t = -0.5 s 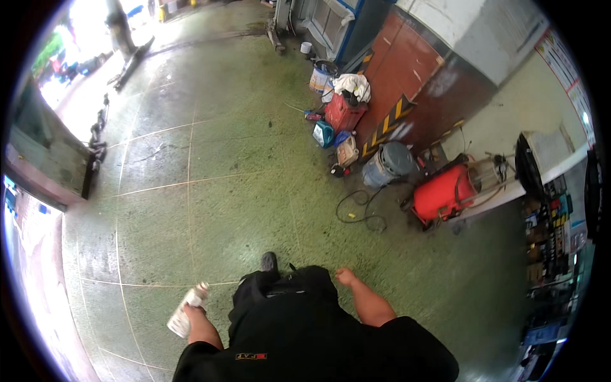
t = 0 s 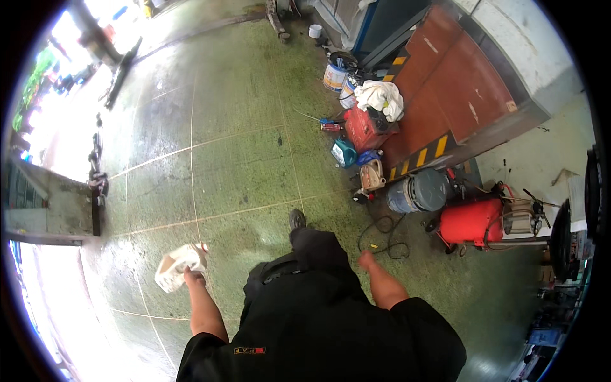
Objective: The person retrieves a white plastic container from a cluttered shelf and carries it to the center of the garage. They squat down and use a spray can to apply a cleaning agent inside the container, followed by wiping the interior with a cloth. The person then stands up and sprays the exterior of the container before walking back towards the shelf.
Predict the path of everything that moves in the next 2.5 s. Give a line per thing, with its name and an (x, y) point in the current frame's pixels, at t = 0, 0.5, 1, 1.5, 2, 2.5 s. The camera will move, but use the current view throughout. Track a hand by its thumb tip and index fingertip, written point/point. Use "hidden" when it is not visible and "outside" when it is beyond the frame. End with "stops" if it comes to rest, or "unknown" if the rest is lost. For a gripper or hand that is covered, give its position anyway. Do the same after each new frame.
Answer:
white plastic jug with cut-open side: (180, 265) (180, 229) (198, 120) (211, 139) (212, 105) (206, 77)
blue air blow gun with long nozzle: (325, 120) (325, 120) (325, 120) (313, 133) (298, 101) (265, 43)
left hand: (179, 270)/(183, 270) (187, 219)/(191, 220) (201, 130)/(204, 130) (217, 143)/(218, 145) (220, 109)/(215, 111) (213, 83)/(206, 85)
right hand: (352, 257)/(354, 250) (325, 145)/(326, 137) (319, 118)/(318, 114) (320, 132)/(320, 126) (300, 101)/(302, 102) (270, 42)/(273, 47)

